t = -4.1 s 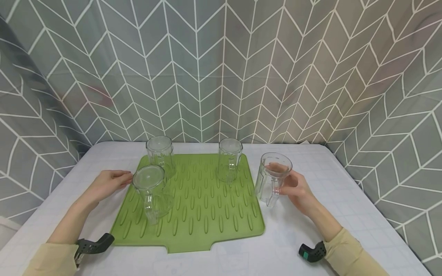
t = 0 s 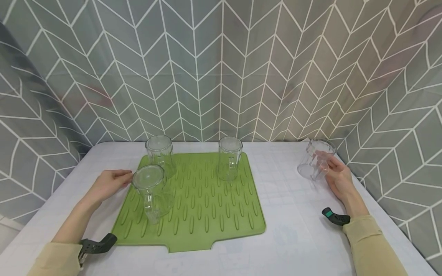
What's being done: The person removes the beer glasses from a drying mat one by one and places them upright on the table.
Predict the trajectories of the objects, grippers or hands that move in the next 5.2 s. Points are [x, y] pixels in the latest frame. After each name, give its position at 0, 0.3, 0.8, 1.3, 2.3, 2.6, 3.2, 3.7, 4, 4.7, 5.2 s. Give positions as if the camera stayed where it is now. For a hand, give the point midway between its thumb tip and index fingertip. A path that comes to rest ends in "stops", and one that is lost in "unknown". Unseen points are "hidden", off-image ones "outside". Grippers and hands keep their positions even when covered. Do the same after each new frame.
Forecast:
right hand: [322, 161] [325, 161] [324, 161] [325, 161] [323, 158] [328, 156] [332, 148] [334, 143] [335, 139] [322, 136] [311, 138]

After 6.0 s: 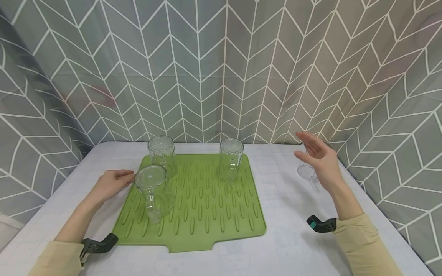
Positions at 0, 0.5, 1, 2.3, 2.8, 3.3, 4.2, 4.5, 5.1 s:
right hand: [298, 144] [289, 147] [271, 149] [246, 149] [240, 150] [235, 151] stops

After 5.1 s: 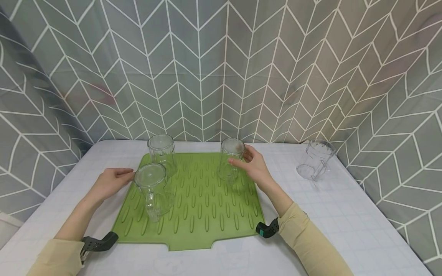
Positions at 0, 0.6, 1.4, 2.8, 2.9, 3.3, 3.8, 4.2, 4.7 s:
clear glass beer mug: [231, 159] [231, 160] [232, 160] [233, 161] [234, 161] [235, 161] [238, 161] [241, 161] [244, 161]
right hand: [234, 153] [234, 152] [235, 154] [237, 154] [237, 154] [239, 154] [243, 153] [247, 153] [252, 153]

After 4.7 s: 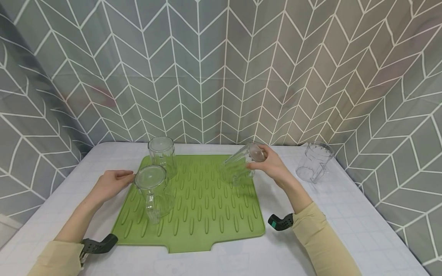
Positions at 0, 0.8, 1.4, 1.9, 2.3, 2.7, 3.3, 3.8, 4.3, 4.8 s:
clear glass beer mug: [243, 163] [245, 163] [246, 164] [246, 164] [246, 164] [246, 164] [244, 159] [242, 154] [241, 150] [240, 148]
right hand: [251, 155] [256, 158] [256, 159] [257, 160] [256, 160] [256, 160] [257, 156] [255, 153] [254, 151] [257, 147]

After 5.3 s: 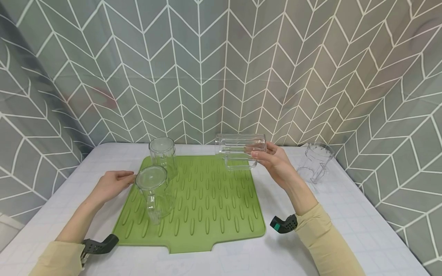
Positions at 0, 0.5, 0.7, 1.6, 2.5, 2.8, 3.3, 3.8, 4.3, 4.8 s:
clear glass beer mug: [240, 147] [241, 146] [241, 145] [238, 146] [235, 147] [233, 148] [230, 149] [228, 151] [222, 153] [217, 155]
left hand: [129, 176] [129, 176] [129, 174] [128, 162] [131, 152] [135, 151] [141, 153] [152, 156] [163, 164] [174, 175]
right hand: [254, 147] [253, 147] [254, 146] [251, 147] [246, 148] [244, 149] [242, 151] [240, 152] [235, 154] [232, 156]

